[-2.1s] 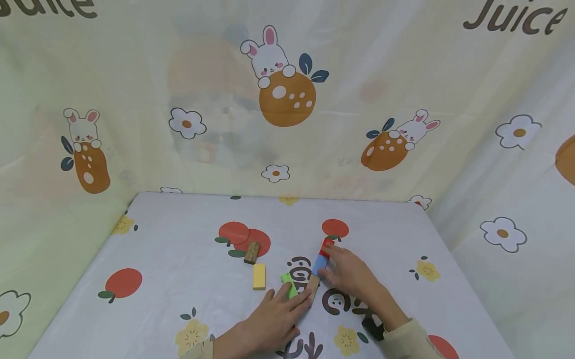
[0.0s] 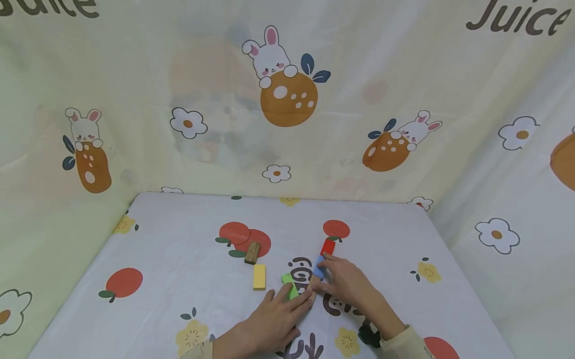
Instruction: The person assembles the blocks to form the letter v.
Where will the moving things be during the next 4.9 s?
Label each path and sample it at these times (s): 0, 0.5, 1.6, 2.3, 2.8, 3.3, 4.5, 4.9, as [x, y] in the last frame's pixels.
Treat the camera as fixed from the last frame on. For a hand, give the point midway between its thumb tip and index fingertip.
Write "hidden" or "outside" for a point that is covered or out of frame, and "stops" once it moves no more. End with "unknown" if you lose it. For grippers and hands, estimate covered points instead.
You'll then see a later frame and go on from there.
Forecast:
yellow block: [260, 276] [260, 276] [260, 280] [260, 277] [260, 277] [261, 277] [271, 266] [278, 263]
left hand: [319, 314] [318, 310] [273, 280] [270, 278] [270, 278] [270, 278] [281, 266] [286, 264]

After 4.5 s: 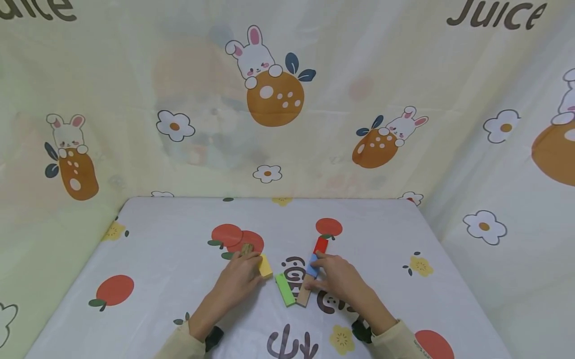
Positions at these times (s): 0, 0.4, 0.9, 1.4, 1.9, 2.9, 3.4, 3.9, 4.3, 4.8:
yellow block: [264, 266] [270, 264] stops
left hand: [273, 266] [279, 264] [282, 264] [282, 264] [284, 264] [282, 265] [271, 261] [258, 252] stops

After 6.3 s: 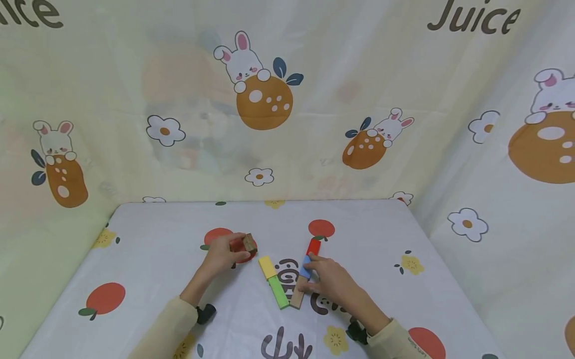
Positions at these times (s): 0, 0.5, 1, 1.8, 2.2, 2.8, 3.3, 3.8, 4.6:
dark brown wooden block: [250, 243] [259, 245] stops
left hand: [258, 242] [268, 244] [269, 246] [269, 247] [269, 247] [271, 246] [274, 252] stops

